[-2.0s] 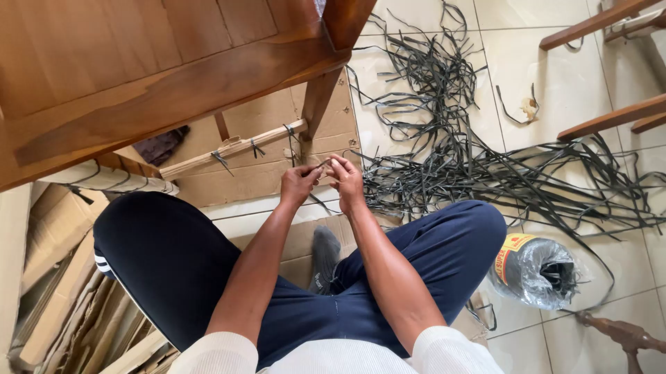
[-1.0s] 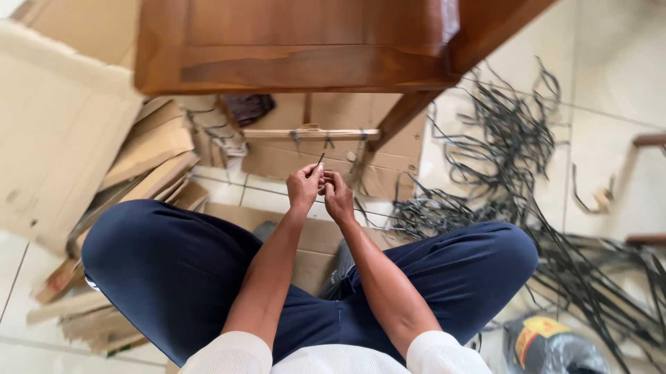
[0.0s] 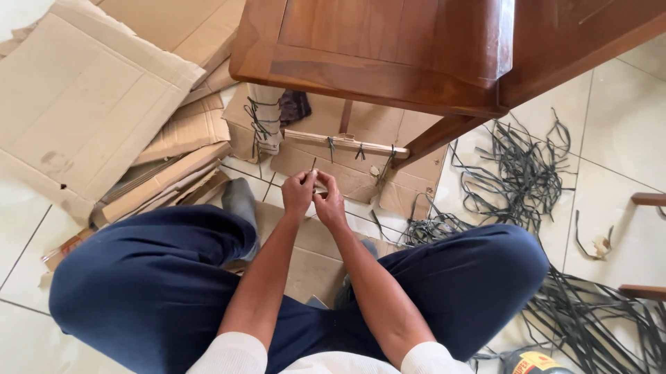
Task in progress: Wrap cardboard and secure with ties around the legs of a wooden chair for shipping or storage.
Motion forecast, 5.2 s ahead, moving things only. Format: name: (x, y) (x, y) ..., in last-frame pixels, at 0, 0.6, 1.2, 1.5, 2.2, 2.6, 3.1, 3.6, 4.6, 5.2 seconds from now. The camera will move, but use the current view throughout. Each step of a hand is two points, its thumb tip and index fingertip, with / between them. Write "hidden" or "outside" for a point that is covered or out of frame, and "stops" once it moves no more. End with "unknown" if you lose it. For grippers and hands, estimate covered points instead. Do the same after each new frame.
black tie strip: (314, 177) (304, 157) (311, 159) (316, 162) (312, 164) (311, 164) (308, 160) (310, 162) (317, 153) (314, 154)
left hand: (314, 171)/(314, 175) (292, 128)/(293, 131) (297, 149)/(293, 154) (313, 155)/(319, 162) (305, 152)/(311, 151) (306, 152)/(311, 151) (302, 147)/(304, 150) (301, 147)/(303, 149) (317, 150)/(319, 153) (314, 150)/(316, 154)
right hand: (315, 193)/(319, 173) (315, 170)/(308, 174) (330, 150)/(326, 153) (326, 154)/(320, 157) (320, 167)/(316, 171) (316, 168)/(315, 174) (320, 168)/(318, 174) (327, 174)/(325, 176) (321, 153)/(320, 148) (319, 159)/(318, 165)

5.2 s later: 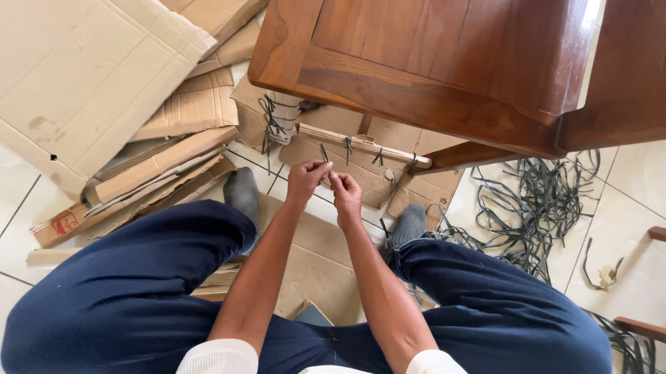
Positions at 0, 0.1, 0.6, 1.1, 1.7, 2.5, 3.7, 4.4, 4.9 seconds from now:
black tie strip: (328, 167) (328, 167) (325, 184) (326, 168) (321, 151) (310, 159) (319, 136) (317, 142) (315, 144)
left hand: (329, 164)/(330, 167) (329, 164)/(330, 167) (305, 175)/(301, 171) (319, 137)/(323, 126) (318, 131)/(312, 131) (316, 125)/(314, 125) (312, 135)/(317, 130) (313, 131)/(311, 130) (313, 131)/(312, 124)
right hand: (333, 173)/(332, 178) (334, 174)/(332, 177) (355, 169)/(355, 172) (332, 178)/(329, 180) (323, 149)/(323, 149) (306, 170)/(305, 167) (336, 109)/(321, 129) (318, 150)/(326, 130) (308, 147)/(302, 151)

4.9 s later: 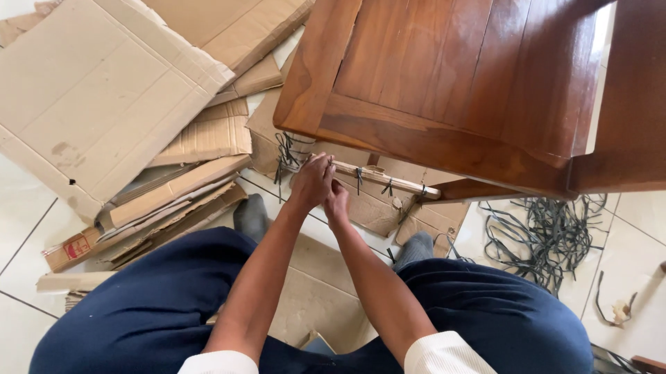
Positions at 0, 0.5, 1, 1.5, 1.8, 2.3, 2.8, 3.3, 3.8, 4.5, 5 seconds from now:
black tie strip: (332, 177) (327, 173) (325, 174) (326, 174) (329, 173) (329, 173) (332, 173) (332, 167) (325, 171) (315, 161) (315, 163)
left hand: (332, 166)/(331, 159) (323, 182)/(320, 188) (317, 182)/(320, 188) (325, 185)/(322, 187) (329, 189)/(326, 186) (318, 179)/(322, 181) (320, 180)/(319, 177) (321, 180)/(319, 176) (321, 180)/(321, 175) (323, 179)/(312, 161) (325, 177)/(322, 159)
right hand: (324, 178)/(318, 182) (326, 186)/(319, 190) (323, 191)/(319, 190) (337, 180)/(337, 182) (327, 176)/(325, 178) (336, 173)/(332, 175) (339, 173)/(335, 175) (338, 174)/(350, 164) (333, 165)/(332, 162) (327, 153)/(326, 153) (324, 155)/(320, 154)

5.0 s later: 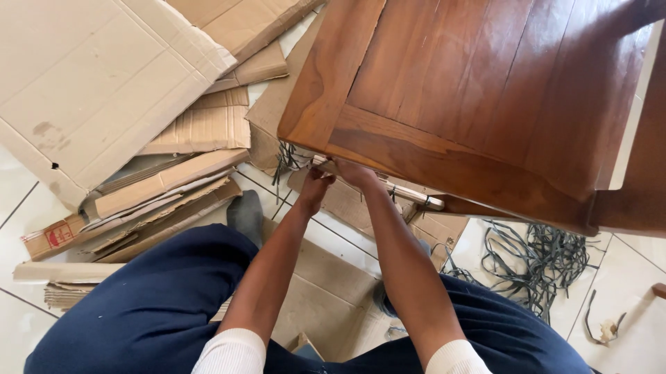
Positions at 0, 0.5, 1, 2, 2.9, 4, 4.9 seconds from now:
left hand: (333, 178)/(331, 159) (328, 174)/(333, 172) (327, 181)/(304, 163) (319, 170)/(310, 165) (322, 175)/(310, 165) (313, 168)/(312, 164) (317, 173)/(305, 167)

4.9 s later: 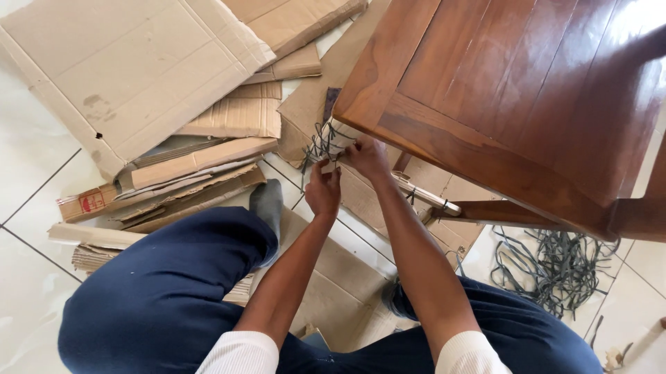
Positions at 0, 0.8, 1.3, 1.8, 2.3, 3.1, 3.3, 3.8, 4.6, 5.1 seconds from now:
black tie strip: (336, 158) (337, 158) (337, 158) (336, 158) (336, 157) (335, 158) (338, 157) (340, 158) (344, 160) (348, 166)
left hand: (338, 169)/(327, 163) (339, 171)/(328, 163) (339, 173)/(334, 164) (339, 169)/(332, 165) (334, 167)/(325, 162) (334, 163)/(332, 162) (336, 164)/(333, 163) (340, 167)/(338, 167) (344, 175)/(335, 163) (345, 178)/(343, 176)
right hand: (348, 146)/(355, 151) (341, 154)/(345, 156) (343, 159)/(347, 148) (353, 156)/(348, 150) (351, 164)/(345, 146) (346, 149)/(349, 147) (350, 150)/(350, 146) (358, 153)/(359, 153) (365, 150)/(358, 150) (360, 171)/(361, 172)

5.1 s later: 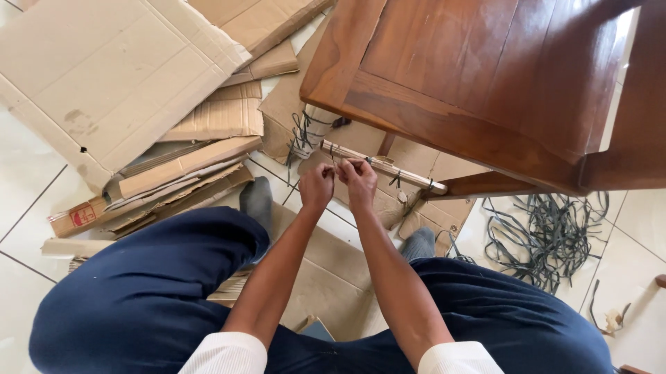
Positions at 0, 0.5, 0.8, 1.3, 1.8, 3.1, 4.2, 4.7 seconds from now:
left hand: (331, 169)/(330, 167) (338, 162)/(336, 161) (340, 157)/(340, 155) (347, 153)/(344, 150) (340, 154)/(346, 145) (336, 155)/(338, 152) (333, 148)/(330, 146) (331, 149)/(330, 146)
right hand: (345, 160)/(346, 161) (344, 168)/(343, 169) (341, 168)/(340, 169) (344, 162)/(340, 158) (344, 159)/(341, 162) (340, 161)/(337, 162) (336, 171)/(335, 167) (335, 174)/(333, 170)

